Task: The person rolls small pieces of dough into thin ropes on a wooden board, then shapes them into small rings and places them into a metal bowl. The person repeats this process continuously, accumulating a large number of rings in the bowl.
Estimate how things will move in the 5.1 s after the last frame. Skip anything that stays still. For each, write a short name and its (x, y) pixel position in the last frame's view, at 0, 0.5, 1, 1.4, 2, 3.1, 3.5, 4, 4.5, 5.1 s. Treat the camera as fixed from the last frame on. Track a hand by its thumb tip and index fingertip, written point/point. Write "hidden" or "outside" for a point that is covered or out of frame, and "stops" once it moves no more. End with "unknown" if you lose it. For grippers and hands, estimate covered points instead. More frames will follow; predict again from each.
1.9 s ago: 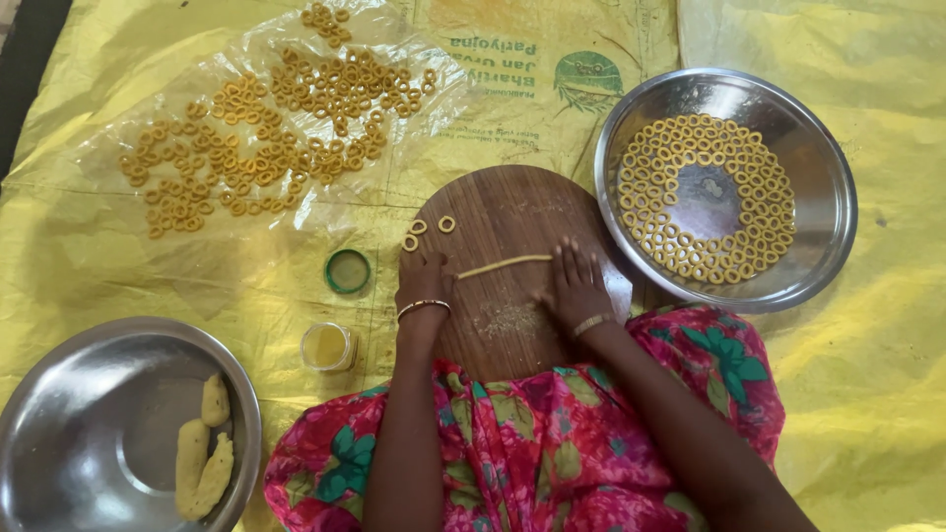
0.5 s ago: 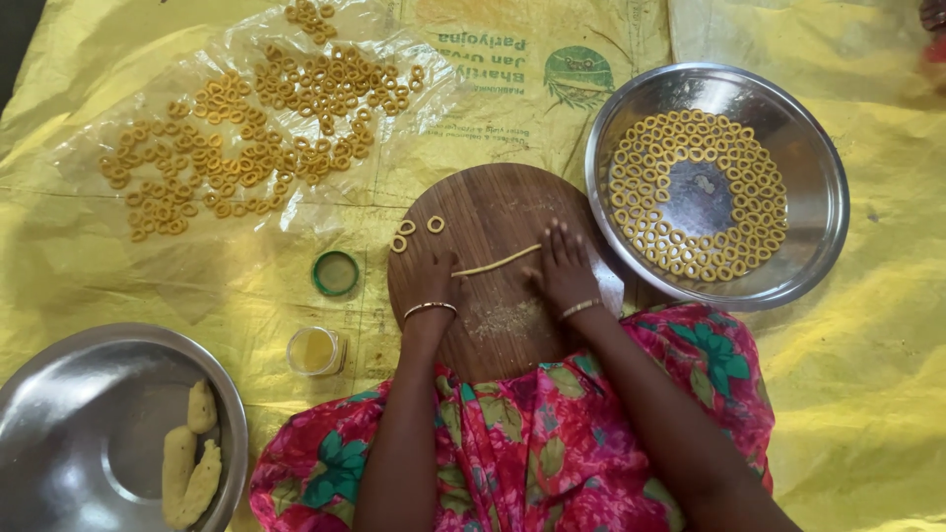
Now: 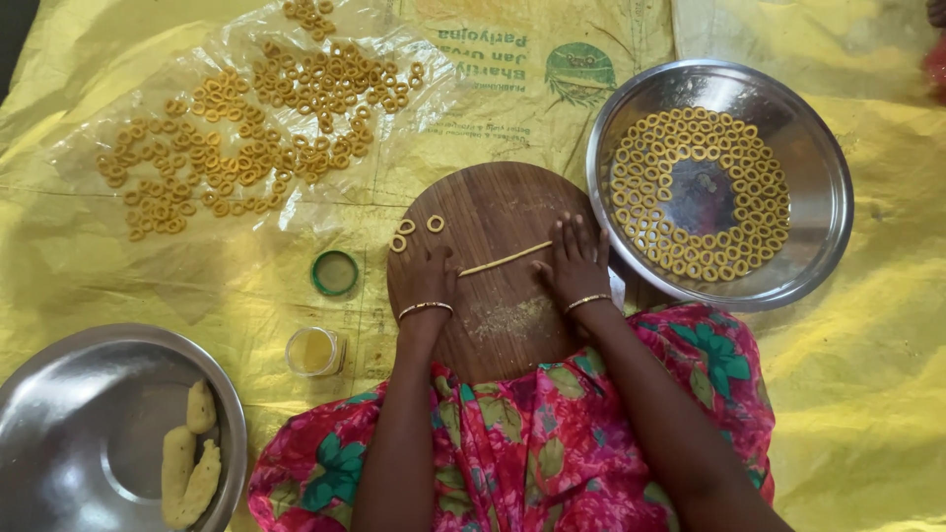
thin dough rope: (506, 259) (509, 260) (515, 259) (521, 267) (515, 268) (523, 271) (528, 270) (520, 258) (533, 187) (513, 232)
small dough scrap: hidden hidden hidden hidden hidden (465, 258) (477, 247) (488, 249) stops
left hand: (457, 270)/(449, 252) (453, 269)/(447, 253) (452, 269)/(446, 256) (453, 269)/(444, 257) (441, 269)/(438, 256) (464, 261)/(463, 252) (473, 260)/(476, 239) (434, 250)/(437, 236) (451, 255)/(453, 248) (494, 272)/(496, 271)
right hand: (537, 265)/(558, 223) (551, 268)/(566, 225) (560, 270)/(578, 230) (588, 274)/(588, 240) (586, 278)/(574, 245) (594, 284)/(582, 243) (588, 244)/(585, 239) (584, 201)/(585, 190) (546, 218)/(541, 202) (522, 304)/(522, 289)

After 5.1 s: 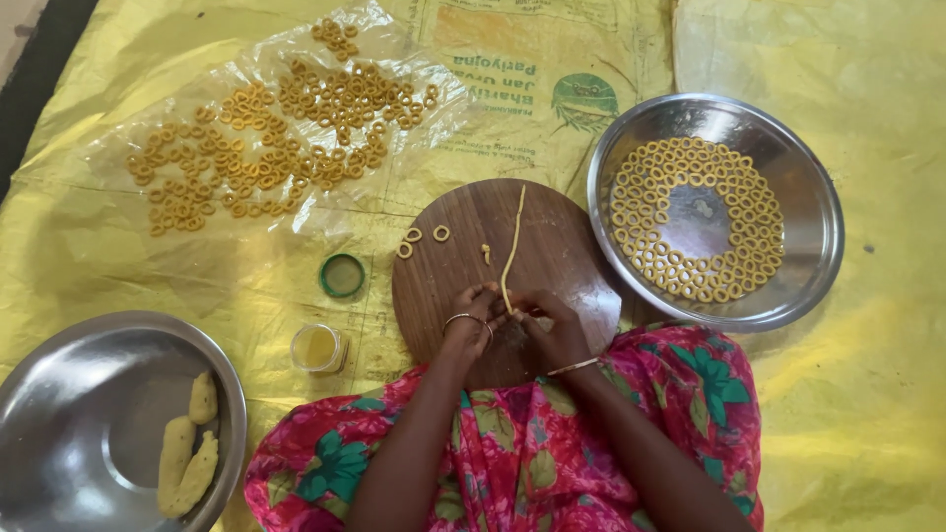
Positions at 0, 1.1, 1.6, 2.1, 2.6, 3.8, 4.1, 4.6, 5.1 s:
small dough ring: hidden hidden hidden (486, 282) (501, 300) (502, 304) (499, 300) (465, 292) (464, 280)
left hand: (494, 287)/(496, 286) (506, 295)/(506, 292) (507, 303)/(502, 295) (483, 280)/(480, 272) (492, 293)/(492, 287) (491, 295)/(491, 288) (486, 291)/(487, 287) (456, 289)/(454, 284) (474, 282)/(462, 278)
right hand: (519, 317)/(520, 303) (520, 290)/(518, 285) (520, 305)/(516, 291) (517, 316)/(505, 304) (513, 296)/(512, 287) (513, 294)/(507, 285) (512, 296)/(507, 285) (520, 293)/(516, 282) (513, 295)/(511, 285)

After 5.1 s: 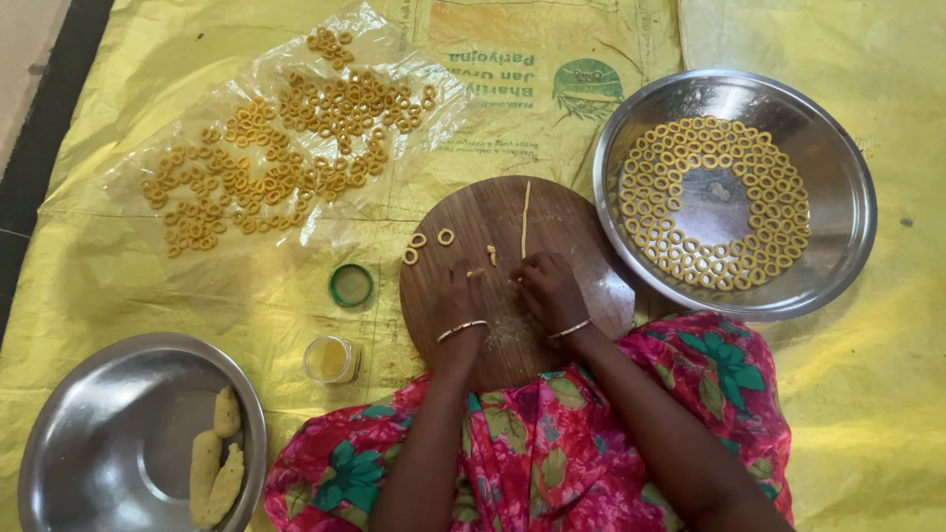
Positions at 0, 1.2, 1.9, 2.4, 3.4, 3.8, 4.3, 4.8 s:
thin dough rope: (525, 226) (527, 247) stops
small dough ring: hidden hidden hidden (489, 267) (516, 286) stops
left hand: (482, 276)/(470, 273) (510, 280)/(513, 277) (513, 284)/(505, 275) (489, 265)/(489, 262) (512, 279)/(510, 277) stops

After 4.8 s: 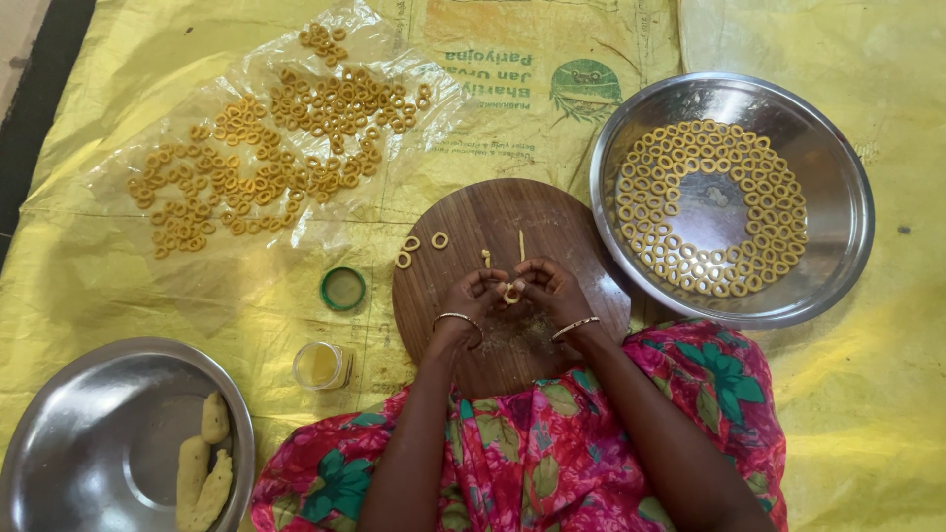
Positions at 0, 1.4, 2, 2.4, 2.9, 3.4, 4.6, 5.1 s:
thin dough rope: (520, 247) (520, 247) (520, 251) (521, 247) (503, 269) (511, 275) (513, 289) (527, 271)
small dough ring: (511, 294) (507, 284) (450, 277) stops
left hand: (504, 285)/(503, 277) (498, 276)/(498, 271) (455, 272)/(451, 268) (452, 267)/(443, 264) (495, 280)/(499, 280) (500, 276)/(505, 278) (505, 287)/(499, 286) (488, 270)/(491, 268)
right hand: (519, 284)/(518, 271) (521, 283)/(520, 272) (509, 310)/(500, 294) (509, 299)/(508, 289) (523, 291)/(523, 285) (518, 281)/(518, 279) (514, 293)/(513, 280) (542, 271)/(540, 260)

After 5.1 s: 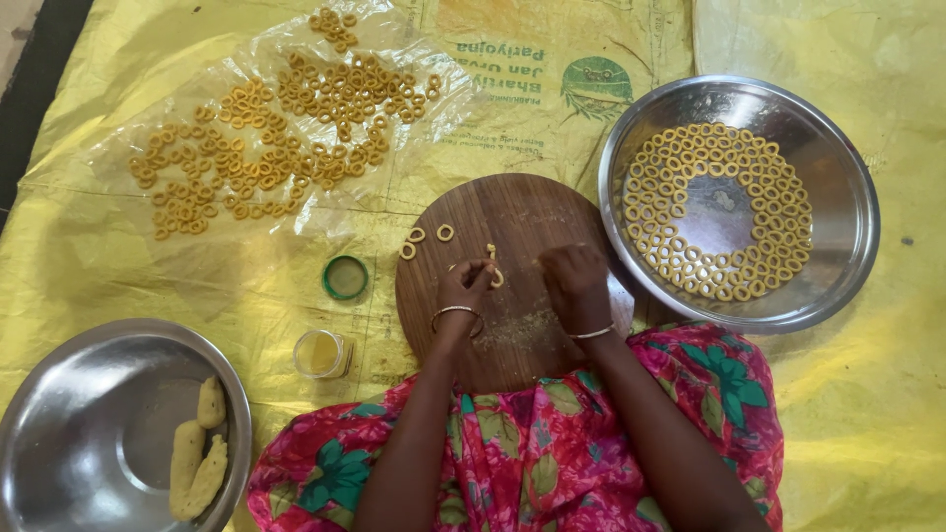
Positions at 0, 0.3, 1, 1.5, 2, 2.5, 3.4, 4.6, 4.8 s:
thin dough rope: (530, 269) (541, 257) (541, 257) (541, 257) (544, 255) (535, 266) (512, 274) (518, 285) hidden
small dough ring: (495, 278) (503, 284) (510, 286) (512, 285) (509, 305) (503, 298) stops
left hand: (491, 266)/(493, 264) (498, 273)/(498, 269) (500, 275)/(504, 274) (507, 280)/(508, 276) (511, 297)/(507, 295) (505, 273)/(506, 282) (504, 270)/(506, 266) (516, 282)/(503, 271) (503, 274)/(498, 264)
right hand: (546, 270)/(545, 258) (521, 285)/(520, 272) (516, 287)/(517, 281) (520, 283)/(517, 277) (531, 297)/(521, 279) (536, 270)/(540, 259) (521, 280)/(523, 275) (520, 286)/(523, 275) (535, 271)/(535, 264)

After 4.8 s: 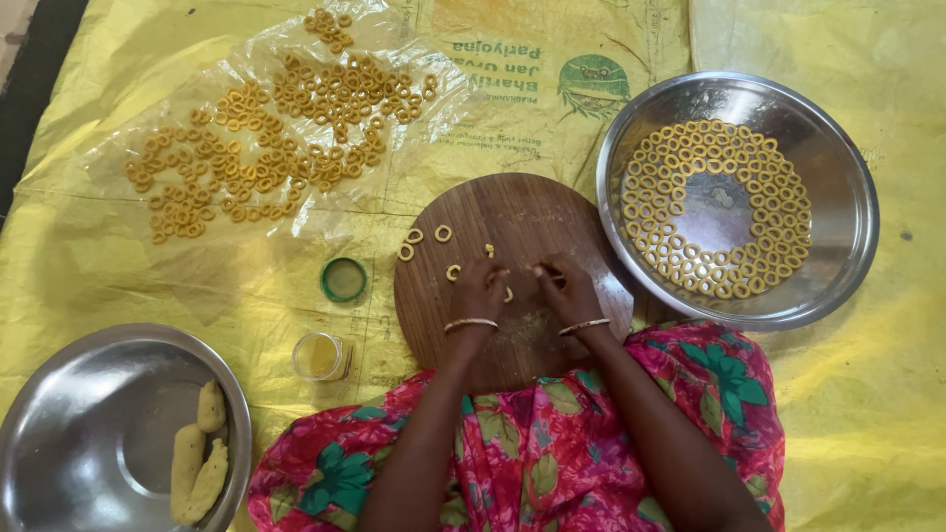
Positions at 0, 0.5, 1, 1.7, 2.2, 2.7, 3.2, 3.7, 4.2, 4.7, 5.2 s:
steel bowl of dough rings: (738, 201) (738, 201) (738, 201) (738, 201) (738, 201) (738, 201) (738, 201) (738, 201) (738, 201) (707, 208) (725, 200)
left hand: (505, 275)/(499, 265) (500, 269)/(496, 264) (516, 289)/(506, 260) (500, 274)/(498, 270) (505, 279)/(509, 278) (507, 283)/(508, 280) (502, 283)/(503, 278) (506, 285)/(505, 280) (500, 282)/(497, 272) (485, 285)/(481, 272) (509, 276)/(507, 266)
right hand: (536, 271)/(536, 264) (547, 273)/(545, 263) (527, 284)/(528, 281) (546, 272)/(540, 267) (522, 284)/(524, 274) (520, 284)/(522, 273) (521, 285)/(521, 274) (522, 282)/(520, 273) (522, 283)/(518, 276) (632, 308)/(645, 281) (611, 265)/(627, 256)

